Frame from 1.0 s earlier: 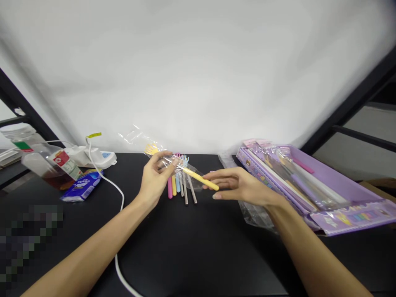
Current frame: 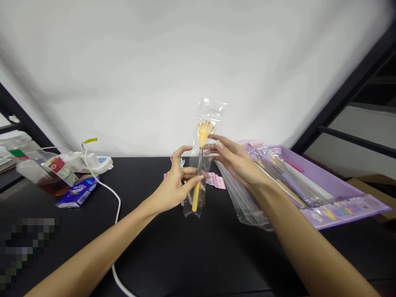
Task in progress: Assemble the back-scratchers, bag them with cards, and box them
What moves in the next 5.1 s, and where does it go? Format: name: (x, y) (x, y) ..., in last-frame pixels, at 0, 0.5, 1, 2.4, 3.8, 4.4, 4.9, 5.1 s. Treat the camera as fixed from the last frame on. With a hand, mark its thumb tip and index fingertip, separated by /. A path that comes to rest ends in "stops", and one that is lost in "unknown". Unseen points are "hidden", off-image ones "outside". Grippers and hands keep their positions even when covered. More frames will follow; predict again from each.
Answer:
yellow back-scratcher with handle: (200, 165) (216, 166) (217, 163) (214, 166) (228, 166) (227, 171) stops
clear plastic sleeve bag: (202, 159) (219, 159) (219, 159) (216, 164) (227, 165) (225, 170) (224, 167) (225, 166)
left hand: (204, 176)/(193, 148) (220, 182)/(219, 174) (216, 183)/(217, 183) (214, 189)/(213, 191) (203, 184)/(215, 175) (219, 203)/(219, 192) (217, 190)/(207, 167) (216, 189)/(212, 185)
right hand: (217, 141)/(207, 137) (218, 136)/(213, 141) (219, 131)/(213, 141) (217, 141)/(212, 150) (236, 138)/(239, 139) (227, 145)/(232, 148) (228, 141)/(232, 143) (230, 140)/(231, 140)

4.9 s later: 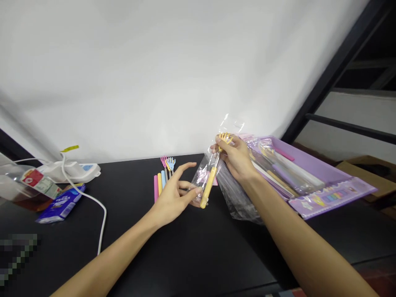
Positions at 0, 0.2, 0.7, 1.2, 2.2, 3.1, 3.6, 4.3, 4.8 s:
yellow back-scratcher with handle: (214, 169) (215, 167) (212, 169) (212, 177) (207, 220) (209, 226) (209, 228) (205, 234) (203, 234)
clear plastic sleeve bag: (212, 164) (212, 163) (210, 167) (208, 181) (207, 222) (208, 226) (209, 228) (203, 234) (202, 234)
small pink label card: (205, 177) (205, 177) (205, 177) (205, 177) (205, 177) (202, 178) (193, 165) (186, 167) (185, 167)
left hand: (205, 189)/(195, 166) (204, 188)/(201, 184) (209, 200)/(198, 169) (199, 181)/(194, 164) (180, 177)/(177, 171) (180, 181)/(181, 160) (182, 182)/(183, 159) stops
right hand: (214, 137)/(219, 139) (216, 136)/(218, 136) (207, 144)/(215, 139) (205, 151)/(211, 147) (210, 188)/(203, 171) (210, 183)/(203, 168) (194, 165)/(191, 162) (194, 163)/(184, 162) (195, 162)/(186, 162)

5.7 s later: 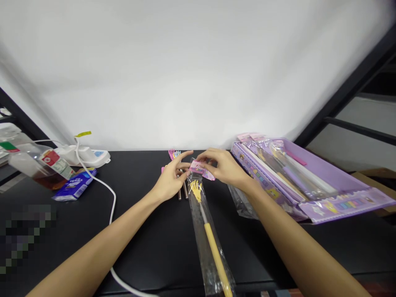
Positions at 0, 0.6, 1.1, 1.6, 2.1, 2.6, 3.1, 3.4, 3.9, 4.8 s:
yellow back-scratcher with handle: (207, 224) (204, 219) (203, 219) (205, 226) (205, 225) (203, 223) (201, 218) stops
small pink label card: (198, 167) (193, 169) stops
left hand: (191, 172)/(192, 153) (193, 168)/(191, 156) (192, 166)/(189, 156) (194, 167)/(188, 156) (194, 165)/(187, 156) (193, 164)/(186, 155) (193, 168)/(192, 163) (190, 170)/(194, 167) (191, 170)/(193, 163) (192, 169)/(193, 167)
right hand: (202, 164)/(195, 163) (195, 169)/(191, 169) (195, 168)/(201, 167) (195, 165)/(197, 165) (192, 166)/(197, 163) (192, 163)/(196, 161) (194, 164)/(195, 165) (193, 165)/(195, 165) (196, 162)/(195, 161) (197, 167)/(194, 165)

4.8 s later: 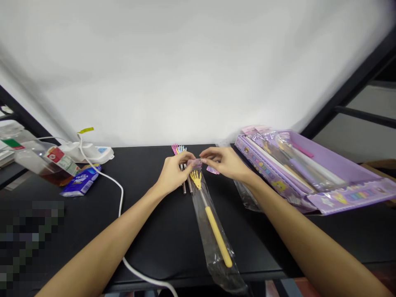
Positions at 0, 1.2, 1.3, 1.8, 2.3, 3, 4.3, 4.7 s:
yellow back-scratcher with handle: (208, 209) (211, 203) (212, 203) (201, 167) (194, 163) (263, 152) (280, 160) (280, 160)
clear plastic sleeve bag: (208, 215) (211, 209) (212, 209) (199, 171) (193, 166) (258, 152) (280, 160) (280, 160)
small pink label card: (195, 163) (200, 158) (200, 155) (166, 131) (159, 134) (220, 113) (253, 130) (253, 130)
blue claw on metal rod: (182, 149) (182, 149) (182, 149) (182, 149) (182, 149) (182, 149) (182, 149) (189, 169)
left hand: (197, 163)/(197, 161) (202, 171)/(199, 147) (203, 168)/(197, 143) (182, 145)/(173, 142) (186, 149)/(168, 138) (226, 138)/(221, 137) (156, 155)/(153, 155) (154, 165)/(148, 163)
right hand: (202, 161)/(199, 159) (205, 157)/(206, 157) (206, 154)/(207, 154) (211, 185)/(212, 186) (204, 177)/(203, 179) (259, 155)/(253, 150) (195, 163)/(193, 161) (191, 174)/(189, 168)

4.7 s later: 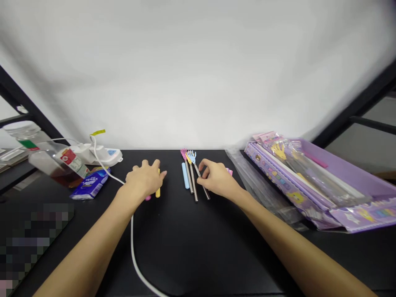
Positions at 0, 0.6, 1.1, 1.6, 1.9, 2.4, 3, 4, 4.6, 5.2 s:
pink handle grip: (149, 191) (164, 182) (177, 175) (177, 168) (176, 168) (171, 172) (188, 175) (183, 172) (183, 173) (190, 179)
yellow handle grip: (158, 186) (182, 183) (194, 181) stops
pink claw on telescopic metal rod: (188, 172) (188, 172) (188, 172) (188, 172) (188, 172) (190, 171) (221, 166) (229, 162) (233, 163) (237, 169)
yellow claw on metal rod: (192, 177) (198, 175) (199, 176) stops
left hand: (164, 170)/(157, 167) (183, 172)/(184, 170) (181, 173)/(179, 174) (182, 168)/(177, 179) (180, 168)/(177, 177) (172, 172)/(175, 169) (186, 178)/(189, 161) (194, 169)/(197, 170) (196, 174)/(197, 174) (202, 180)/(204, 181)
right hand: (202, 180)/(200, 174) (205, 177)/(203, 175) (198, 175)/(201, 178) (205, 176)/(200, 172) (201, 170)/(200, 172) (187, 171)/(190, 166) (220, 159)/(218, 159) (240, 144)/(230, 156) (234, 148)/(235, 166) (229, 154)/(234, 178)

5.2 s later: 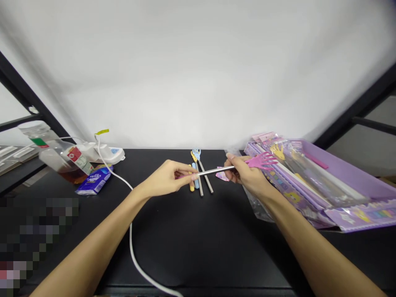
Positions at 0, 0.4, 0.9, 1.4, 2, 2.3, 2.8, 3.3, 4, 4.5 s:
pink handle grip: (185, 176) (185, 166) (191, 169) (186, 165) (187, 171) (191, 174) (191, 171) (169, 172) (128, 173) (133, 178)
pink claw on telescopic metal rod: (232, 167) (235, 163) (236, 166) (226, 160) (225, 167) (226, 168) (221, 168) (229, 153) (229, 151) (236, 154)
left hand: (198, 177)/(200, 179) (191, 164)/(192, 169) (200, 173)/(200, 171) (187, 168)/(188, 164) (197, 170)/(195, 177) (199, 171)/(195, 186) (199, 175)/(198, 171) (193, 169)/(190, 168) (189, 159)/(188, 158) (209, 163)/(207, 159)
right hand: (225, 153)/(229, 176) (231, 148)/(244, 171) (223, 153)/(233, 175) (228, 156)/(234, 163) (223, 165)/(229, 166) (223, 170)/(228, 170) (218, 169)/(221, 166) (234, 149)/(235, 153) (269, 132)/(267, 142) (304, 127)/(287, 143)

